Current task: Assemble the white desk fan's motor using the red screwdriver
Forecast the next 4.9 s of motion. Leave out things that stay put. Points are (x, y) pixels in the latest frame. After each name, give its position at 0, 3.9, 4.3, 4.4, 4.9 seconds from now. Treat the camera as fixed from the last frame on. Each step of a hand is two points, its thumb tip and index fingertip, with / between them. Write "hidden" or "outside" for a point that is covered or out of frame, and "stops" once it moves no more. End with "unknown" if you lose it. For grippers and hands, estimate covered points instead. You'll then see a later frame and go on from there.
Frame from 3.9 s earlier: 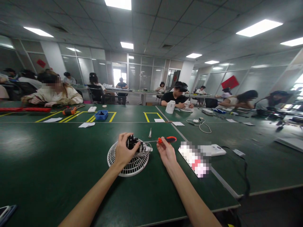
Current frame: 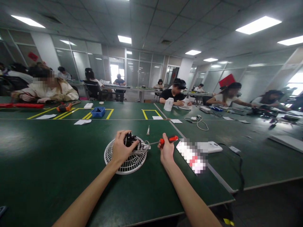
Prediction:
white fan grille with black motor: (126, 153) hidden (37, 158) stops
red and black screwdriver: (163, 141) (159, 146) stops
right hand: (162, 132)/(164, 138) (154, 144)/(151, 137) (153, 144)/(151, 137) (152, 143)/(151, 137) (147, 143)/(145, 140)

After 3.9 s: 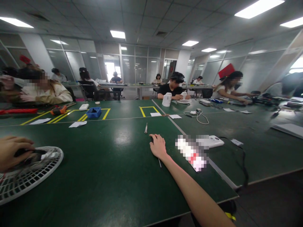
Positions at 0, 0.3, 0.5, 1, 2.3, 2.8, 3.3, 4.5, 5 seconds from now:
white fan grille with black motor: hidden (22, 168) (22, 168) (22, 168) hidden (101, 147) (123, 147) stops
right hand: (152, 143)/(149, 136) (152, 143)/(149, 136) (150, 142)/(149, 136) (144, 142)/(142, 139) (137, 151)/(136, 152) (142, 145)/(138, 145) (150, 139)/(147, 137) (139, 143)/(135, 141) (152, 137)/(150, 133)

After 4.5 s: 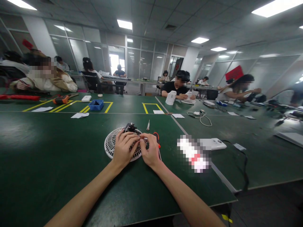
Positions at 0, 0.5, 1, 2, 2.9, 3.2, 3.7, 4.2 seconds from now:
red and black screwdriver: (158, 144) (158, 144) (157, 145) (154, 137) (152, 138) (154, 137) stops
left hand: (137, 141)/(139, 139) (134, 142)/(133, 142) (133, 140)/(132, 141) (134, 139)/(136, 137) (141, 140)/(140, 138) (140, 139)/(138, 137) (137, 138)/(135, 135) (136, 137)/(132, 137)
right hand: (142, 140)/(139, 137) (155, 134)/(153, 130) (154, 141)/(159, 130) (158, 130)/(164, 133) (155, 132)/(158, 134) (156, 132)/(159, 133) (156, 131)/(162, 133) (155, 130)/(162, 133)

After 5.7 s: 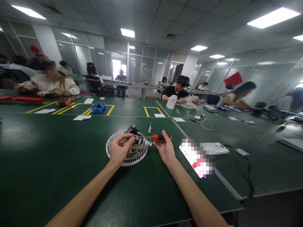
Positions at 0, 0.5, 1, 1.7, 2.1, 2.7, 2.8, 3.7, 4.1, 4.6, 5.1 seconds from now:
red and black screwdriver: (156, 137) (152, 134) (155, 133) (158, 136) (156, 136) (156, 136) (157, 135) (163, 137) (163, 137) stops
left hand: (135, 138)/(133, 136) (130, 133)/(127, 133) (133, 135)/(130, 135) (139, 140)/(136, 141) (138, 139)/(135, 141) (137, 138)/(133, 137) (135, 137)/(131, 133) (131, 137)/(127, 130) (131, 138)/(126, 130) (131, 139)/(126, 130) (134, 138)/(125, 130)
right hand: (161, 131)/(161, 134) (157, 133)/(160, 133) (161, 134)/(163, 130) (162, 130)/(163, 134) (160, 130)/(161, 136) (160, 130)/(161, 135) (161, 130)/(162, 135) (168, 134)/(169, 137) (167, 133)/(168, 137) (167, 133)/(168, 137) (164, 130)/(166, 137)

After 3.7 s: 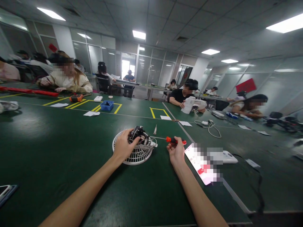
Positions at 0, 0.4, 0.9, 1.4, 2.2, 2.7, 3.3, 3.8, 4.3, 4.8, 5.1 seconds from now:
left hand: (138, 137)/(134, 130) (138, 138)/(134, 129) (138, 138)/(133, 129) (141, 137)/(133, 129) (139, 137)/(138, 126) (139, 137)/(141, 129) stops

